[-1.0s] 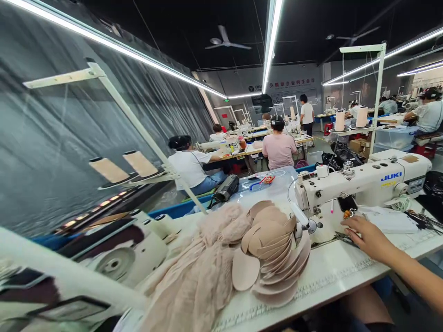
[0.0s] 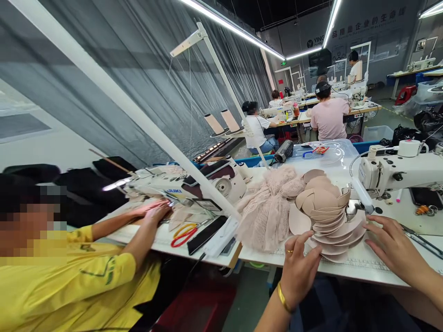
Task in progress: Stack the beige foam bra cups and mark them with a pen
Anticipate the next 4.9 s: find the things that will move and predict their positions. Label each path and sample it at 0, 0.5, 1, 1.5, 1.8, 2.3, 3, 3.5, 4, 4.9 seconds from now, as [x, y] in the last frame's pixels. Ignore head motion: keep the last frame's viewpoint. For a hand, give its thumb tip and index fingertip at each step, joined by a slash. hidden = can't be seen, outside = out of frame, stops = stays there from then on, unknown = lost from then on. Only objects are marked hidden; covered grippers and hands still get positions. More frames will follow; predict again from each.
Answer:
left hand: [312, 250]/[322, 249] [323, 248]/[328, 250] [316, 250]/[323, 252] [323, 248]/[326, 250] [323, 241]/[326, 246] [319, 250]/[325, 252] [311, 258]/[319, 259] [308, 257]/[319, 257] [308, 254]/[317, 254] [310, 252]/[316, 255]
right hand: [369, 237]/[361, 226] [363, 233]/[360, 237] [400, 248]/[394, 243] unknown

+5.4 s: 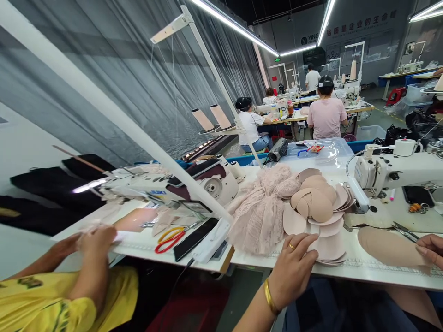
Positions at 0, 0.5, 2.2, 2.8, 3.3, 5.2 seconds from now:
small pile of beige foam bra cups: hidden hidden [325, 252] [321, 253] [330, 259] [321, 251]
left hand: [305, 258]/[316, 260] [325, 251]/[330, 247] [325, 250]/[320, 226] [310, 235]/[308, 217] [331, 281]/[339, 270] [295, 219]/[296, 223]

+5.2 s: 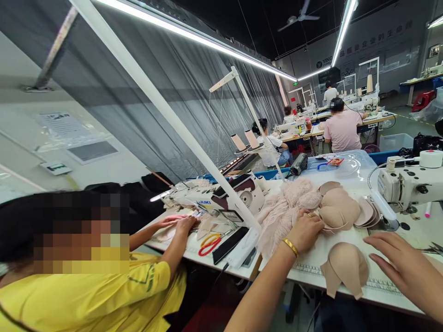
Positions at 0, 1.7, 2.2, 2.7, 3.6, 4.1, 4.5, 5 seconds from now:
beige foam bra cup: hidden [386, 319] [396, 322] outside outside [378, 314] [352, 257] hidden
left hand: [318, 230]/[320, 234] [341, 300]/[352, 293] outside/[401, 314] outside outside [343, 297]/[338, 267] [333, 268]/[328, 236] [310, 218]/[311, 211]

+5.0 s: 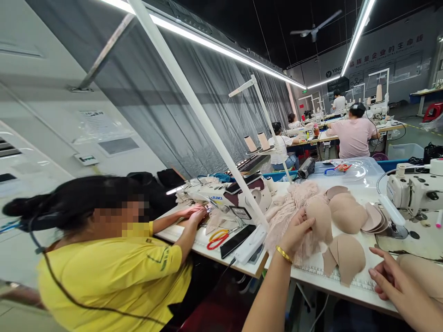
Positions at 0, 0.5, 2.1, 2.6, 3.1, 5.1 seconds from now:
white pen with pink end: [440, 219] [440, 219] [440, 219] [441, 231] outside outside
stack of beige foam bra cups: [424, 275] [424, 275] [424, 275] [424, 275] [424, 275] outside
small pile of beige foam bra cups: [345, 257] [348, 253] [331, 242] stops
left hand: [317, 219]/[319, 212] [351, 259]/[341, 227] unknown

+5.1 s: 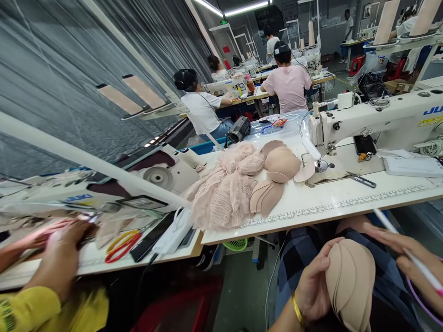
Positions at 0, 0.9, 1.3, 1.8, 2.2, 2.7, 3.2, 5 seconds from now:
white pen with pink end: [408, 251] hidden hidden [375, 255] [379, 256] [386, 249] [389, 256] [388, 241]
stack of beige foam bra cups: [350, 281] [347, 266] [345, 262] [348, 283] [344, 273] [344, 283] [352, 289] [338, 282]
left hand: [330, 261]/[341, 242] [331, 277]/[338, 249] [325, 267]/[340, 241] [328, 258]/[337, 245] [322, 253]/[331, 239] [320, 252]/[336, 245] [325, 258]/[345, 251] [326, 292]/[324, 247]

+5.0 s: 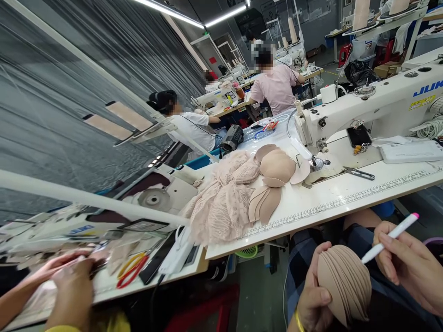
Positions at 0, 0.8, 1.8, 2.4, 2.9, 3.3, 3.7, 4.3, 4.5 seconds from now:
white pen with pink end: [390, 237] [393, 238] [384, 242] [386, 247] [384, 248] [385, 250] [385, 263] [382, 248] [383, 248]
left hand: [331, 298]/[326, 248] [329, 298]/[326, 248] [334, 300]/[329, 248] [337, 300]/[331, 247] [339, 302]/[332, 248] [340, 302]/[332, 248] [342, 304]/[332, 247] stops
right hand: [380, 227]/[381, 247] [380, 230]/[379, 250] [374, 234]/[371, 252] [373, 243]/[368, 260] [373, 242]/[367, 259] [375, 248]/[369, 264] [376, 263]/[369, 279] [368, 248]/[365, 266] [374, 244]/[370, 261]

